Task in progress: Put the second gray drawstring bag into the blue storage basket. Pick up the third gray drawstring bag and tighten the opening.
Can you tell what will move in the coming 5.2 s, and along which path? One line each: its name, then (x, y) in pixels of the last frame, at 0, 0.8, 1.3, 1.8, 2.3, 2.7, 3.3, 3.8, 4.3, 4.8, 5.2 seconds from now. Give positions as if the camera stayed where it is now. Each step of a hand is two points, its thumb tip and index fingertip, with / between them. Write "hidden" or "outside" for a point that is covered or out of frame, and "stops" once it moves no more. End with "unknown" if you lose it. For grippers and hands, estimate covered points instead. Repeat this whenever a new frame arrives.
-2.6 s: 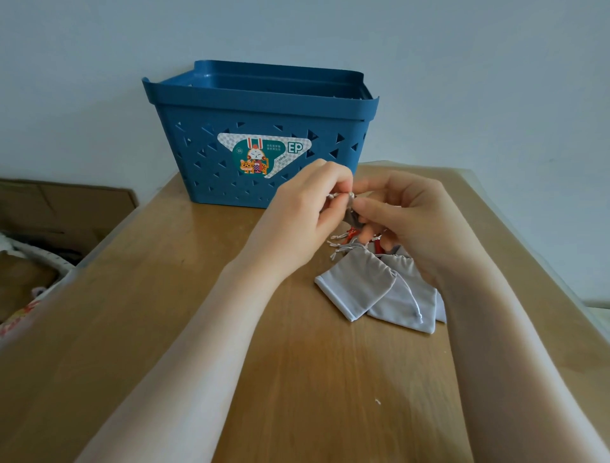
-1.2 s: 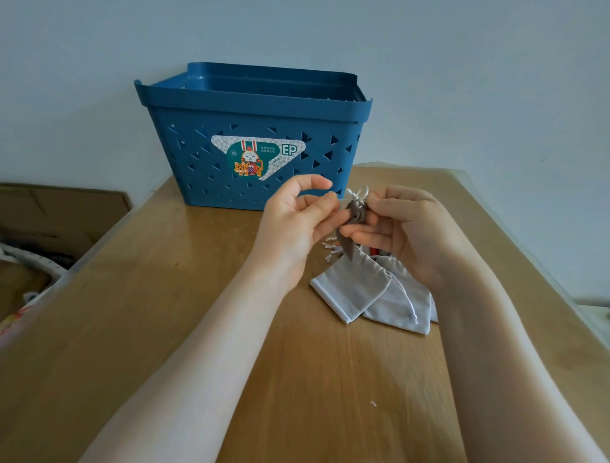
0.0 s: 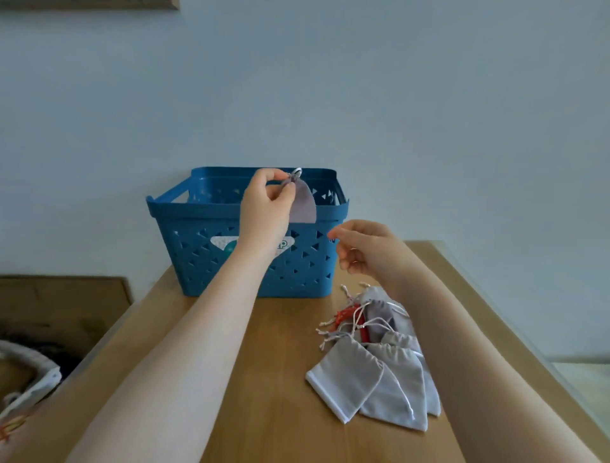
gray drawstring bag: (345, 377) (345, 377) (343, 378) (354, 350) (351, 345) (339, 358) (338, 350) (356, 357) (333, 372) (345, 386) (352, 372)
left hand: (289, 182)/(289, 178) (314, 257)/(322, 266) (326, 319)/(335, 324) (342, 309)/(345, 272) (307, 300)/(312, 319) (306, 293)/(316, 317) (286, 290)/(283, 311) (302, 291)/(302, 313) (329, 281)/(333, 297) (343, 309)/(353, 326) (336, 306)/(321, 330)
right hand: (333, 233)/(327, 240) (351, 305)/(350, 315) (361, 339)/(359, 342) (357, 308)/(361, 308) (357, 302)/(356, 295) (368, 306)/(396, 335) (396, 277)/(398, 300) (358, 290)/(348, 312) (334, 300)/(332, 325) (353, 288)/(336, 302) (359, 283)/(349, 307)

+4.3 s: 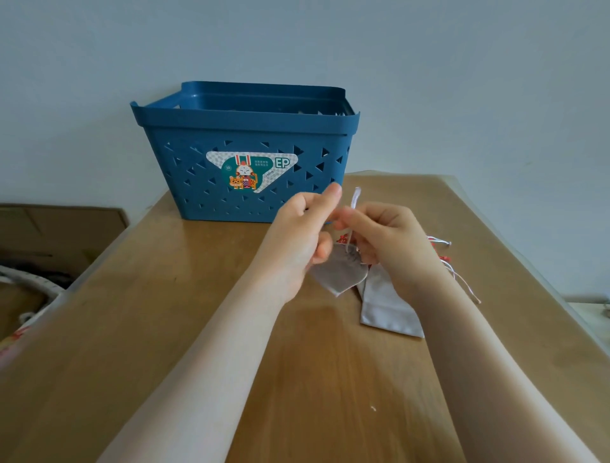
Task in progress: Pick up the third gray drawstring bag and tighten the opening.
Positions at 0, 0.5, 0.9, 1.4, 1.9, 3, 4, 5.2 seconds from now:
gray drawstring bag: (339, 270) (351, 284) (359, 270) (379, 281) (377, 291) (390, 283) (341, 261) (337, 278)
left hand: (337, 185)/(340, 207) (349, 220)/(360, 236) (342, 218)/(326, 238) (359, 233)/(355, 271) (347, 236)/(348, 262) (349, 249)/(358, 255) (338, 201)/(361, 201) (313, 185)/(304, 222)
right hand: (341, 209)/(337, 235) (362, 197)/(343, 210) (370, 189)/(358, 211) (347, 206)/(327, 228) (354, 236)/(355, 238) (358, 245)/(359, 254) (356, 213)/(355, 221) (343, 205)/(325, 221)

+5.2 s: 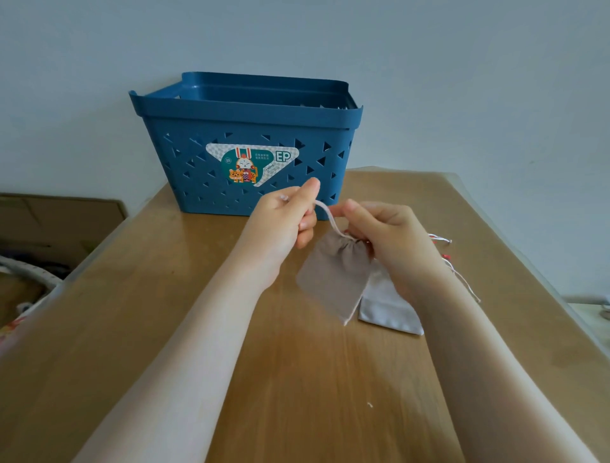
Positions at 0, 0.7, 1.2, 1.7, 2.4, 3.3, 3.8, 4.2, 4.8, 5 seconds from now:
gray drawstring bag: (336, 274) (362, 281) (327, 271) (340, 284) (333, 260) (332, 261) (346, 232) (343, 245) (343, 238) (346, 237)
left hand: (314, 179)/(304, 217) (364, 220)/(361, 231) (331, 215)/(323, 236) (353, 218)/(334, 242) (331, 208)/(335, 230) (335, 206)/(336, 209) (343, 201)/(345, 201) (335, 200)/(335, 208) (337, 207)/(341, 214) (335, 208)/(341, 207)
right hand: (344, 201)/(325, 216) (356, 199)/(341, 211) (343, 200)/(360, 187) (337, 200)/(359, 163) (324, 226)/(330, 213) (345, 210)/(337, 213) (347, 206)/(341, 223) (350, 203)/(365, 205) (355, 202)/(383, 214) (353, 204)/(385, 211)

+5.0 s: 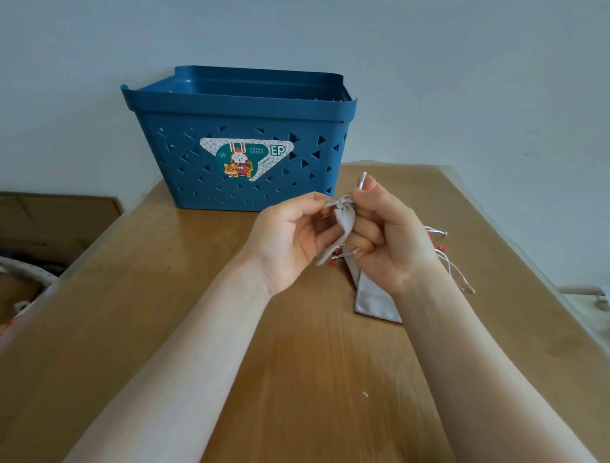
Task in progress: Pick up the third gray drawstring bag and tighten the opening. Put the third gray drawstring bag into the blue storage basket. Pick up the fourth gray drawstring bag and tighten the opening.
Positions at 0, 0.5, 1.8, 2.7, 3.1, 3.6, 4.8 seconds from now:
gray drawstring bag: (340, 229) (321, 241) (308, 88) hidden hidden hidden hidden
gray drawstring bag: (376, 299) (376, 299) (376, 299) (386, 289) (372, 277) (338, 235) (327, 252)
left hand: (329, 200)/(335, 199) (314, 191)/(319, 205) (310, 80)/(308, 67) (331, 228)/(354, 228) (343, 224)/(355, 209) (331, 195)/(349, 190) (279, 178)/(278, 206)
right hand: (346, 196)/(379, 203) (335, 197)/(321, 214) (342, 140)/(336, 142) (384, 248)/(377, 245) (380, 234)/(376, 236) (343, 205)/(344, 191) (396, 179)/(396, 207)

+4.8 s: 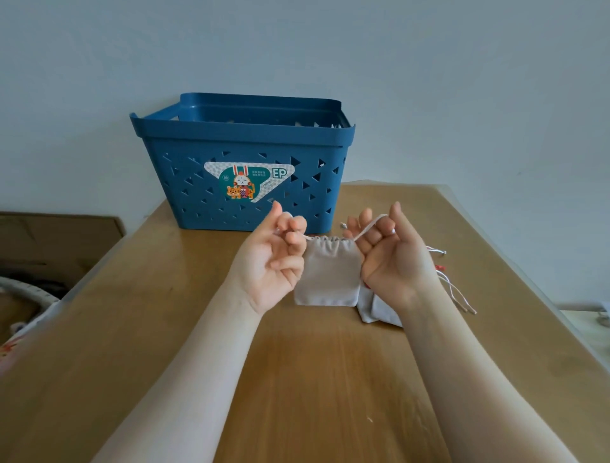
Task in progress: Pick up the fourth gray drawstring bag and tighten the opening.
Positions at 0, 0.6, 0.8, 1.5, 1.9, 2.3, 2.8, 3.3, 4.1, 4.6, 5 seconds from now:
gray drawstring bag: (329, 274) (337, 285) (319, 286) (344, 285) (333, 278) (357, 292) (356, 280) (342, 271) (348, 306) (367, 305) (357, 282)
left hand: (282, 202)/(281, 229) (280, 219)/(284, 239) (288, 198)/(287, 230) (342, 245)/(350, 255) (314, 224)/(317, 233) (332, 234)/(340, 254) (328, 225)/(327, 259) (329, 233)/(345, 240) (332, 256)/(339, 254) (336, 250)/(337, 254) (346, 245)/(353, 247)
right hand: (395, 202)/(396, 230) (344, 218)/(346, 253) (315, 242)/(326, 260) (336, 221)/(332, 233) (343, 228)/(331, 235) (341, 217)/(311, 219) (334, 234)/(328, 210) (341, 237)/(329, 252) (336, 269)/(330, 269) (349, 265)/(345, 266) (351, 244)/(340, 252)

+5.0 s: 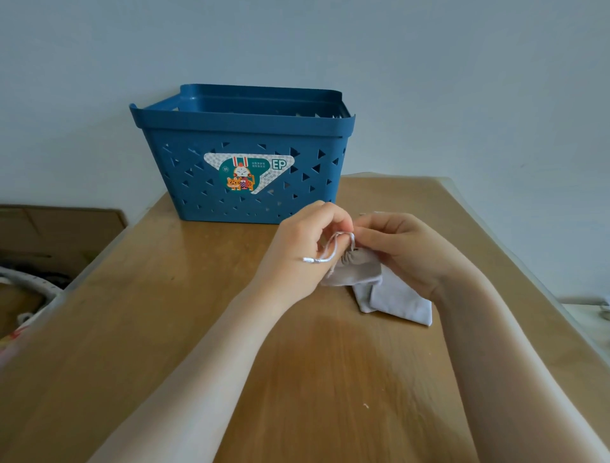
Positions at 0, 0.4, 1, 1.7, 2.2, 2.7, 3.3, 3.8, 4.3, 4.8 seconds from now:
gray drawstring bag: (354, 269) (362, 290) (313, 287) (351, 266) (333, 278) (336, 267) (351, 276) (341, 273) (330, 278) (333, 277)
left hand: (344, 235)/(350, 236) (354, 238)/(355, 237) (340, 215)/(350, 228) (314, 204)/(302, 245) (346, 207)/(338, 215) (333, 215)/(339, 234) (339, 230)/(339, 255) (344, 226)/(342, 254) (333, 216)/(344, 244) (344, 231)/(347, 233)
right hand: (348, 233)/(337, 241) (355, 247)/(352, 251) (378, 220)/(374, 239) (376, 191)/(357, 217) (337, 215)/(330, 234) (352, 206)/(335, 203) (342, 214)/(330, 205) (348, 221)/(337, 199) (331, 232)/(331, 233) (345, 222)/(340, 221)

